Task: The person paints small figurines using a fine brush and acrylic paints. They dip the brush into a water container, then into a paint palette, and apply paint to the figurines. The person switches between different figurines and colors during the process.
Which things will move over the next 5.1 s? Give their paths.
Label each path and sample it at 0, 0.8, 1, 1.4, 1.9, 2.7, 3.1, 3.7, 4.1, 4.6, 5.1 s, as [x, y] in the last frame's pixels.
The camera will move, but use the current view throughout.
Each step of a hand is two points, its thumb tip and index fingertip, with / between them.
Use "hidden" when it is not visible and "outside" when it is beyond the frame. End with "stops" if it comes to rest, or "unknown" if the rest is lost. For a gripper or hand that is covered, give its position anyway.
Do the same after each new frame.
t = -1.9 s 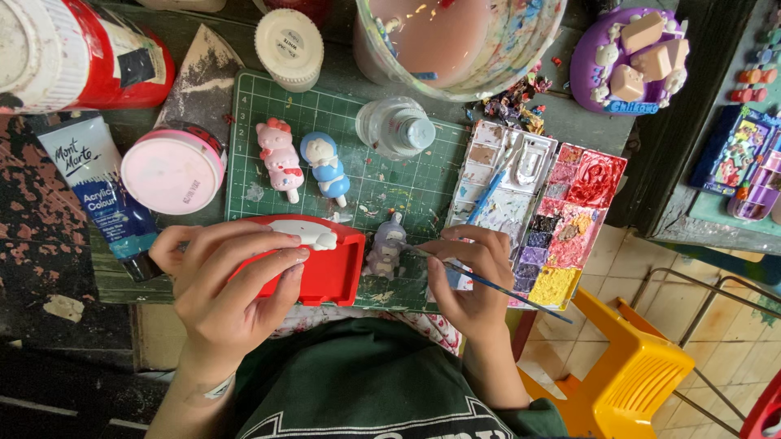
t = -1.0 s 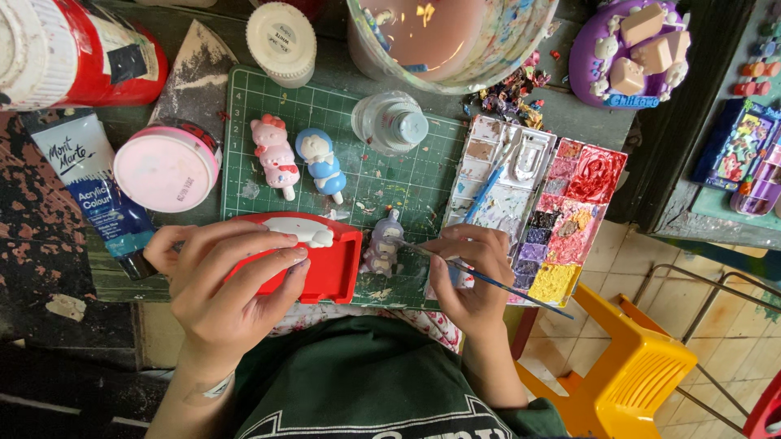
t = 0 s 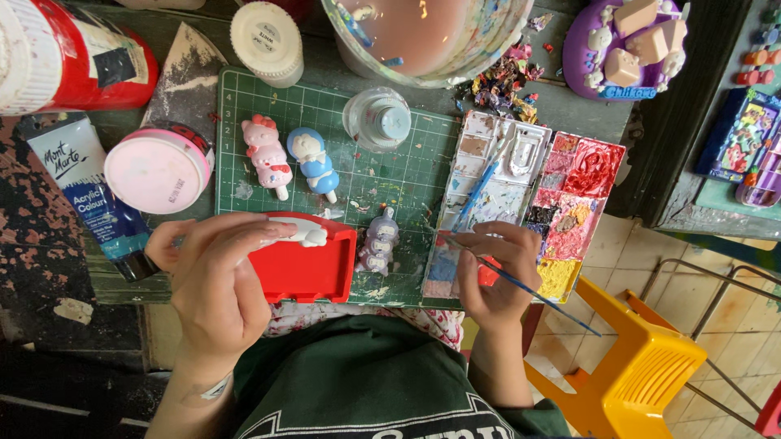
thin blue paintbrush: [519, 284] [457, 320] [460, 318] [462, 315] [476, 311] [480, 297] [473, 298] [479, 307] [447, 326] [462, 318] [450, 327]
left hand: [244, 247]/[266, 230] [287, 248]/[279, 237] [289, 250]/[281, 239] [289, 251]/[278, 239] [286, 252]/[278, 241] [289, 252]/[281, 242] [288, 252]/[280, 241] [284, 251]/[279, 251] [290, 258]/[271, 265] [288, 256]/[271, 266] [255, 245]/[263, 245]
right hand: [468, 246]/[475, 246] [414, 289]/[421, 290] [415, 284]/[422, 286] [417, 287]/[423, 287] [427, 280]/[435, 279] [429, 272]/[436, 271] [423, 273]/[430, 270] [432, 273]/[438, 272] [408, 287]/[415, 288] [422, 280]/[426, 282] [416, 289]/[420, 295]

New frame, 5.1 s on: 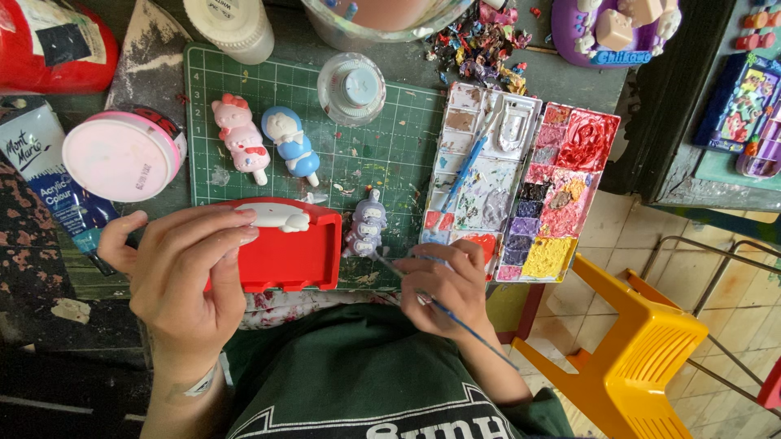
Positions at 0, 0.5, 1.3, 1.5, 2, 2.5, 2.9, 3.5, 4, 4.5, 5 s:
thin blue paintbrush: [445, 311] [452, 320] [422, 316] [419, 315] [417, 313] [419, 322] [435, 328] [500, 278] [444, 302] [447, 291] [517, 290]
left hand: [238, 235]/[247, 234] [266, 238]/[258, 236] [262, 241]/[256, 239] [263, 245]/[258, 242] [263, 245]/[257, 244] [260, 245]/[254, 244] [261, 244]/[257, 244] [282, 250]/[262, 254] [262, 246]/[258, 250] [269, 244]/[261, 249] [338, 205]/[361, 182]
right hand: [410, 274]/[413, 280] [413, 279]/[415, 288] [385, 274]/[387, 277] [385, 275]/[386, 276] [382, 275]/[385, 274] [387, 275]/[384, 281] [397, 278]/[398, 284] [450, 245]/[456, 242] [403, 268]/[406, 264] [404, 256]/[409, 251] [479, 248]/[485, 247]

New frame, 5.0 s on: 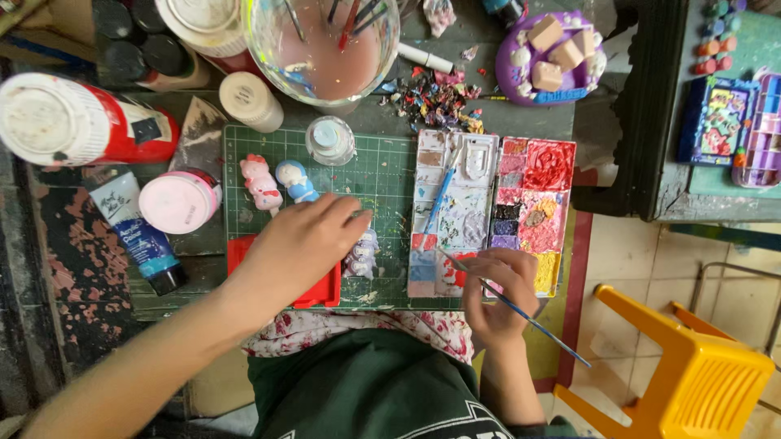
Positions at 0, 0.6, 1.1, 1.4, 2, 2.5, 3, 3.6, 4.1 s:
thin blue paintbrush: [512, 306] [550, 318] [548, 313] [543, 315] [533, 306] [579, 315] [586, 308] [463, 290] [464, 287]
purple figurine: [362, 251] [362, 251] [356, 251] [357, 236] [332, 208] [345, 222] [361, 229] [368, 234] [368, 234]
left hand: [342, 236]/[360, 217] [361, 206]/[363, 212] [344, 211]/[349, 212] [334, 201]/[353, 198] [316, 227]/[303, 216] [360, 248]/[343, 255] [372, 251]/[359, 262] [304, 260]/[299, 252] [303, 257]/[312, 241]
right hand: [474, 270]/[477, 267] [508, 279]/[515, 277] [507, 277]/[516, 274] [501, 281]/[510, 276] [490, 272]/[496, 269] [533, 267]/[542, 264] [559, 260]/[573, 261] [437, 266]/[435, 253] [434, 260]/[427, 248]

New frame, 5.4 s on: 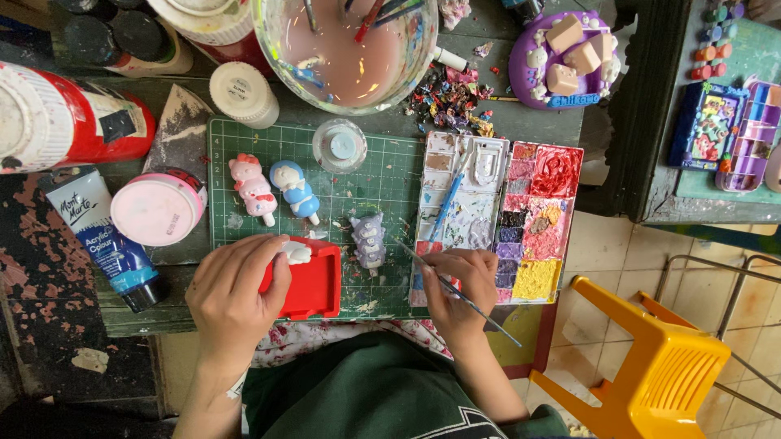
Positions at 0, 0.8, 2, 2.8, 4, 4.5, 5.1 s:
thin blue paintbrush: [459, 295] [456, 291] [437, 289] [433, 279] [439, 270] [437, 283] [439, 284]
left hand: [281, 250]/[279, 236] [279, 250]/[278, 238] [293, 247]/[293, 235] [301, 249]/[300, 234] stops
right hand: [427, 262]/[438, 266] [429, 268]/[428, 265] [393, 264]/[399, 255] [400, 258]/[403, 254] [403, 244]/[402, 241] [407, 255]/[402, 251] [407, 254]/[399, 251]

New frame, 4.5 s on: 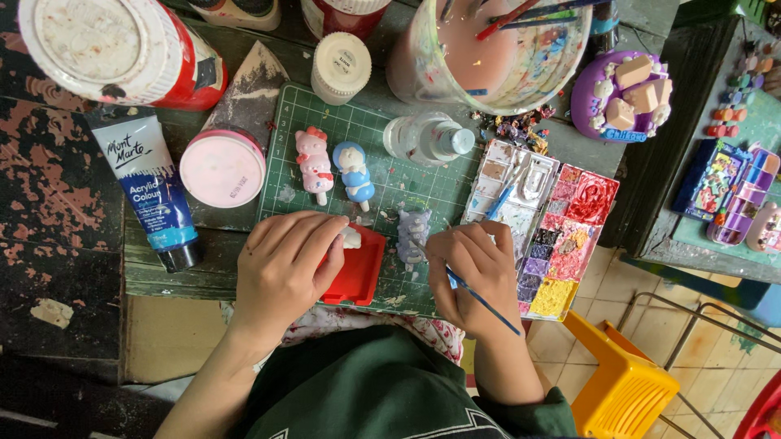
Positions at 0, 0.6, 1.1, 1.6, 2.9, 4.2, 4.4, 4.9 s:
thin blue paintbrush: [465, 287] [467, 289] [491, 269] [489, 263] [475, 284] [657, 313] [661, 323] [582, 312]
left hand: [336, 234]/[339, 217] [336, 234]/[339, 217] [336, 235]/[340, 217] [336, 234]/[339, 218] [333, 234]/[338, 218] [300, 241]/[299, 232] [287, 248]/[272, 249] [282, 221]/[278, 215]
right hand: [436, 255]/[436, 250] [437, 254]/[434, 250] [447, 241]/[444, 242] [444, 235]/[444, 238] [443, 252]/[441, 248] [661, 298]/[655, 296] [660, 300]/[650, 298] [549, 281]/[550, 279]

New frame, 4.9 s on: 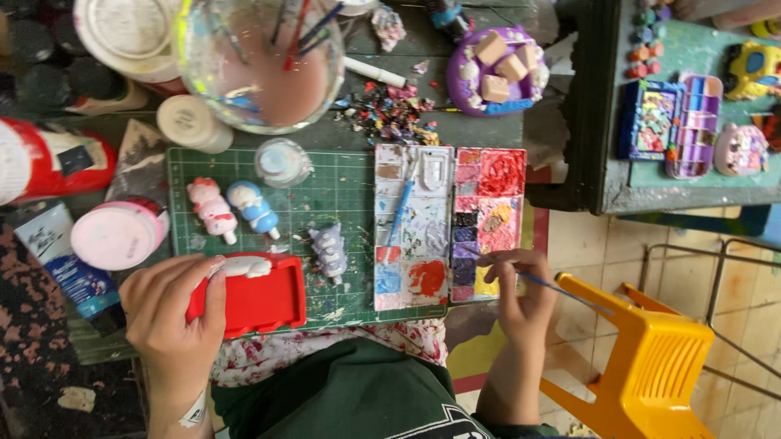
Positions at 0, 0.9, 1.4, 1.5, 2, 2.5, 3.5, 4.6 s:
thin blue paintbrush: [543, 283] [524, 280] [408, 294] [408, 294] [418, 297] [422, 296] [421, 296] [434, 271]
left hand: [221, 266]/[213, 262] [279, 261]/[270, 243] [299, 268]/[289, 245] [300, 268]/[290, 246] [302, 267]/[292, 244] [302, 268]/[292, 244] [301, 269]/[292, 247] [280, 266]/[272, 248]
right hand: [505, 260]/[505, 258] [475, 252]/[475, 250] [379, 268]/[377, 265] [378, 268]/[377, 265] [385, 268]/[384, 267] [388, 265]/[386, 265] [385, 267]/[384, 265] [397, 248]/[399, 242]

